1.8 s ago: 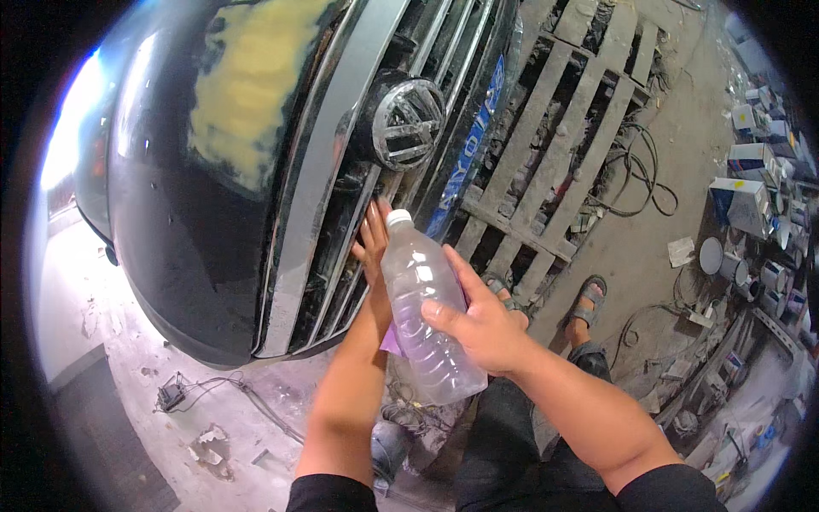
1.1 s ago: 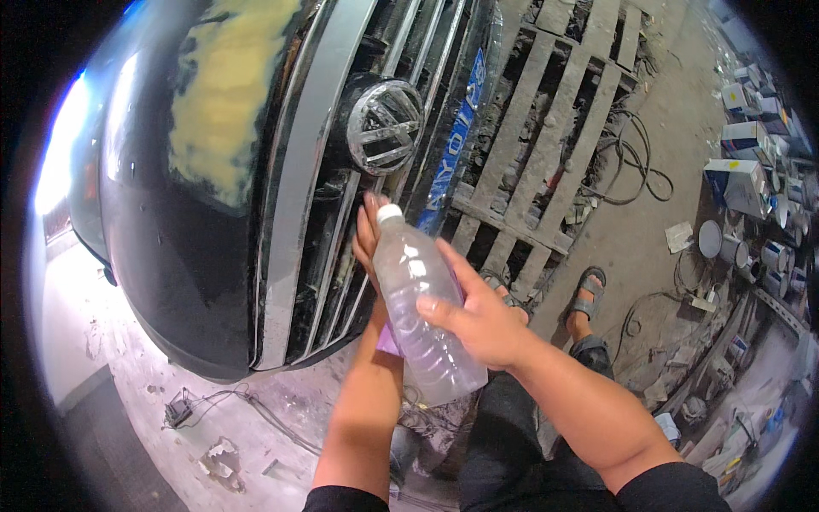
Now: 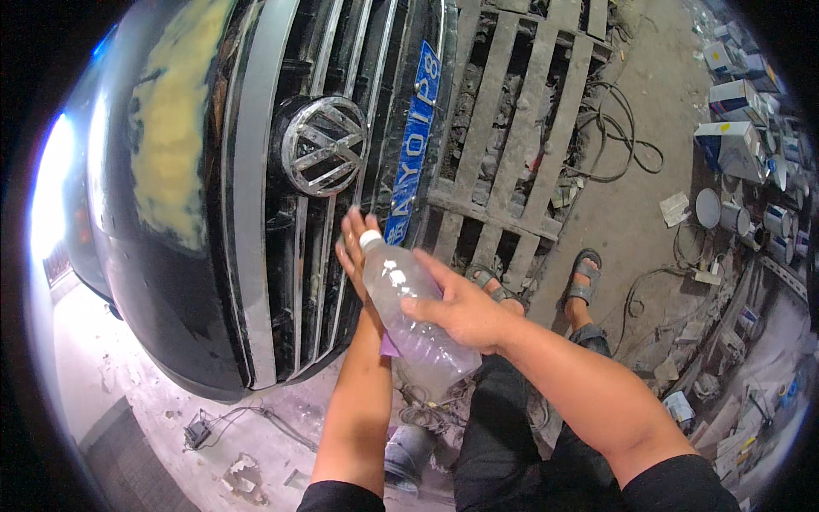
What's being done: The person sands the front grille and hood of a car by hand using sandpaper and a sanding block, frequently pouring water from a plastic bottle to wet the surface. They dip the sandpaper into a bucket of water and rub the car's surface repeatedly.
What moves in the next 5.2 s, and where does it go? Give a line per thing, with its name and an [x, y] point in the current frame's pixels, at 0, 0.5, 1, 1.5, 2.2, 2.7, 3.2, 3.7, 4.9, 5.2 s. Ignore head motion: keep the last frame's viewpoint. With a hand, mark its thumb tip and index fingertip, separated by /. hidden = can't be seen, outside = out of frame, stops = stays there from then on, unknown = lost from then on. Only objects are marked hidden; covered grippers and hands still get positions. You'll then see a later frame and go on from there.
clear plastic water bottle: [417, 315] [410, 332] [410, 356] [398, 370] [413, 361] [401, 344] [401, 356] [447, 392] [228, 343] [240, 335]
purple sandpaper: [390, 343] [389, 364] [394, 388] [380, 402] [393, 393] [373, 378] [382, 388] [450, 367] [369, 312] [357, 314]
left hand: [392, 242]/[367, 215] [381, 274]/[348, 252] [383, 308]/[357, 285] [369, 301]/[330, 285] [359, 259]/[334, 222] [347, 245]/[338, 211] [354, 258]/[336, 218] [342, 363]/[325, 328] [273, 375]/[250, 288] [269, 373]/[253, 293]
right hand: [401, 305]/[417, 255] [395, 331]/[413, 278] [398, 358]/[412, 304] [384, 372]/[396, 315] [401, 365]/[410, 310] [391, 352]/[410, 280] [394, 361]/[409, 296] [433, 390]/[445, 333] [363, 322]/[383, 286] [347, 318]/[369, 291]

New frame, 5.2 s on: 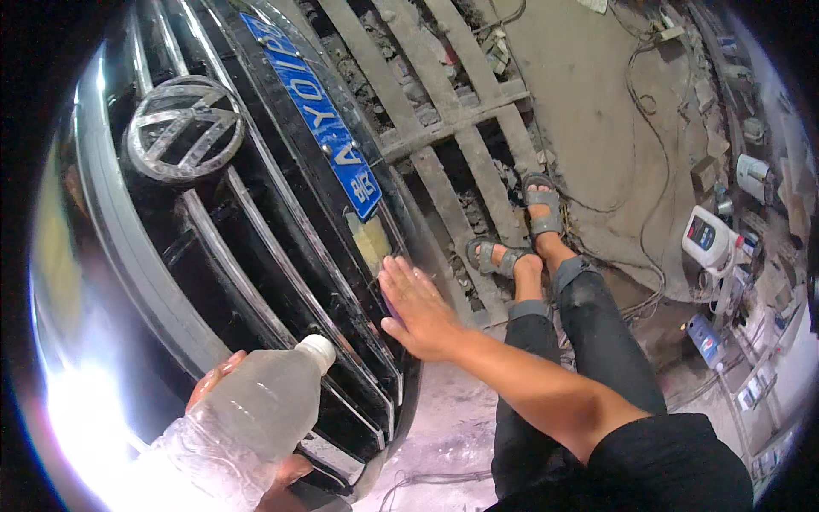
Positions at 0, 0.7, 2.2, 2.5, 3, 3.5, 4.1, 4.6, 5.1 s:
clear plastic water bottle: [234, 429] [229, 393] [275, 372] [269, 369] [262, 359] [256, 365] [269, 394] [279, 381] [282, 372]
purple sandpaper: [394, 308] [408, 274] [397, 248] [408, 266] [370, 211] [393, 244] [353, 206] [374, 218] [416, 274]
left hand: [312, 459]/[220, 361] [290, 424]/[176, 341] [364, 371]/[272, 322] [368, 366]/[281, 315] [364, 353]/[268, 304] [343, 342]/[253, 310] [346, 352]/[252, 318] [357, 349]/[267, 308] [355, 349]/[270, 306]
right hand: [388, 322]/[385, 270] [414, 302]/[383, 274] [388, 267]/[356, 246] [392, 281]/[364, 259] [375, 229]/[341, 207] [388, 256]/[354, 239] [363, 216]/[325, 190] [377, 236]/[343, 215] [399, 278]/[369, 261]

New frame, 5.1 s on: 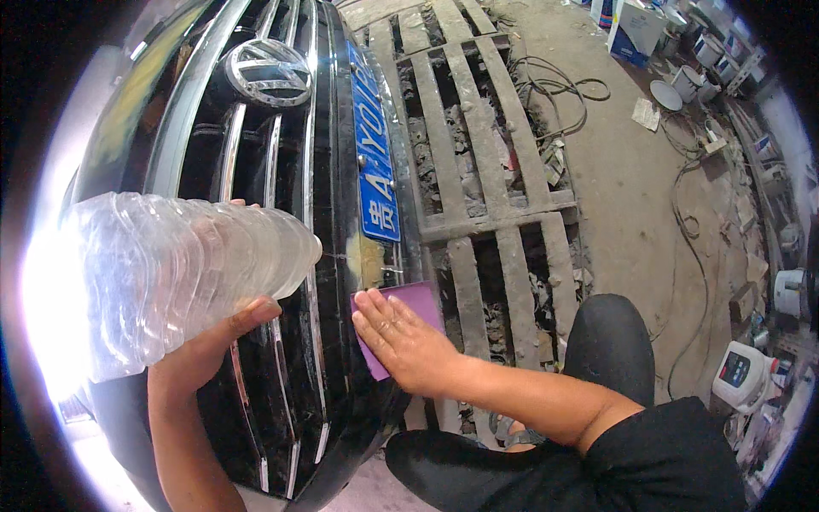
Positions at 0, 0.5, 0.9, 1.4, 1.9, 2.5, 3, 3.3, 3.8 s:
clear plastic water bottle: [186, 269] [192, 266] [201, 256] [191, 273] [205, 258] [190, 268] [216, 284] [222, 284] [227, 284]
purple sandpaper: [399, 328] [377, 275] [384, 271] [394, 363] [392, 287] [376, 256] [387, 301] [388, 297] hidden
left hand: [269, 313]/[224, 210] [272, 315]/[227, 218] [270, 315]/[225, 219] [272, 325]/[228, 227] [277, 321]/[232, 222] [269, 319]/[221, 213] [284, 331]/[223, 213] [292, 337]/[227, 211] [298, 338]/[222, 211]
right hand: [381, 326]/[354, 288] [376, 300]/[352, 259] [378, 305]/[358, 261] [378, 369]/[355, 329] [383, 313]/[359, 269] [352, 304]/[357, 241] [368, 324]/[374, 265] [368, 320]/[373, 261] unknown

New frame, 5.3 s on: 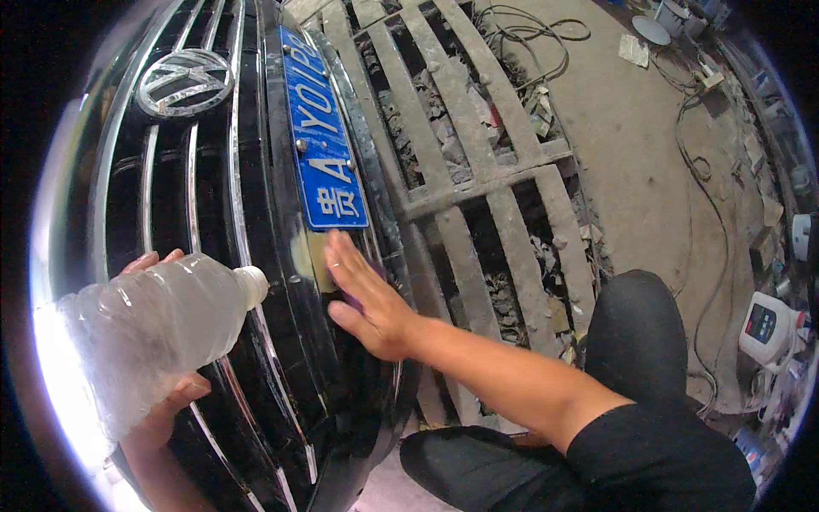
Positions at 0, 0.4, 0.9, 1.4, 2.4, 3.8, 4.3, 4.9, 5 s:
clear plastic water bottle: [151, 333] [150, 329] [158, 328] [160, 338] [172, 325] [154, 343] [152, 342] stops
purple sandpaper: [362, 289] [356, 279] [359, 291] [375, 297] [360, 242] [356, 242] [366, 335] [360, 332] [348, 294]
left hand: [217, 387]/[146, 250] [215, 390]/[148, 251] [226, 386]/[148, 249] [224, 395]/[156, 256] [235, 390]/[159, 257] [235, 387]/[167, 253] [223, 408]/[155, 279] [227, 398]/[159, 267] [232, 392]/[163, 257]
right hand: [330, 305]/[327, 239] [341, 319]/[331, 258] [359, 323]/[333, 273] [367, 322]/[333, 287] [374, 290]/[338, 301] [361, 293]/[314, 261] [330, 385]/[308, 322] [315, 367]/[314, 297] [311, 348]/[316, 276]

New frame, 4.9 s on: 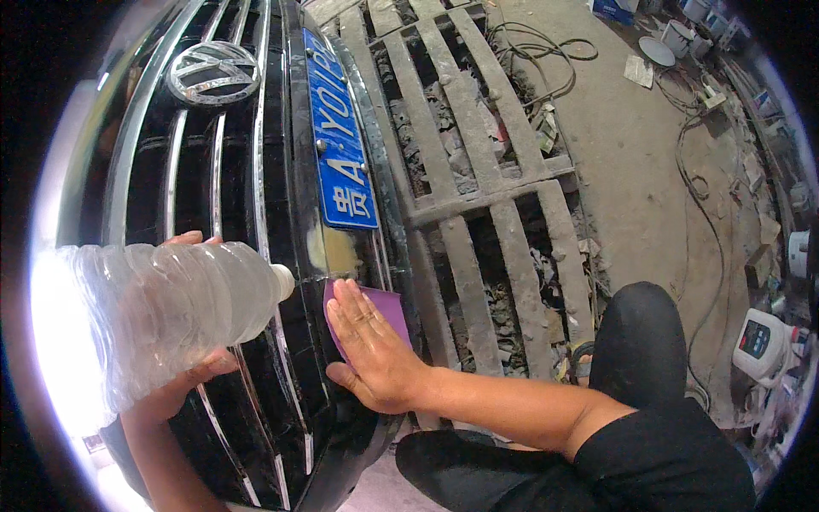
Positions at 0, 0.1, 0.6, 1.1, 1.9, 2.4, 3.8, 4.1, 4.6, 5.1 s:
clear plastic water bottle: [162, 311] [164, 307] [161, 314] [151, 326] [166, 315] [170, 286] [166, 334] [174, 311] [179, 301] [177, 315]
purple sandpaper: [369, 323] [360, 285] [365, 310] [349, 267] [360, 313] [348, 227] [356, 331] [368, 322] [371, 256] [372, 286]
left hand: [241, 368]/[183, 238] [247, 363]/[189, 229] [243, 357]/[184, 225] [241, 354]/[181, 217] [235, 358]/[176, 226] [237, 342]/[175, 211] [245, 353]/[182, 216] [237, 363]/[169, 228] [241, 364]/[169, 226] [248, 361]/[173, 230]
right hand: [322, 354]/[328, 286] [320, 335]/[331, 266] [327, 342]/[335, 275] [318, 305]/[336, 238] [319, 347]/[330, 274] [295, 279]/[319, 214] [351, 318]/[362, 262] [345, 329]/[354, 275] [347, 285]/[363, 246] [355, 321]/[354, 264]

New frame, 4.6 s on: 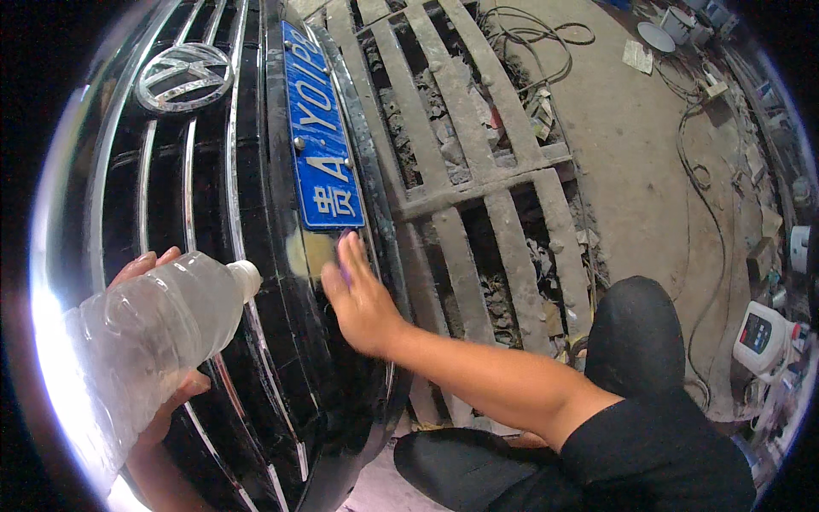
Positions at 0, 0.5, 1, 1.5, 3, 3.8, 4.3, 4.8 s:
clear plastic water bottle: [151, 340] [151, 355] [147, 358] [142, 359] [131, 337] [119, 344] [127, 341] [129, 350]
purple sandpaper: [348, 266] [351, 298] [338, 311] [335, 335] [329, 213] [298, 189] [311, 226] [323, 317]
left hand: [213, 403]/[137, 260] [220, 399]/[142, 263] [218, 395]/[143, 262] [217, 400]/[142, 262] [213, 366]/[140, 242] [198, 364]/[130, 238] [204, 370]/[134, 250] [205, 364]/[136, 252]
right hand: [325, 299]/[340, 256] [336, 335]/[331, 277] [325, 349]/[309, 288] [309, 377]/[308, 307] [297, 275]/[288, 206] [277, 223]/[283, 158] [257, 269]/[283, 202] [277, 335]/[293, 265]

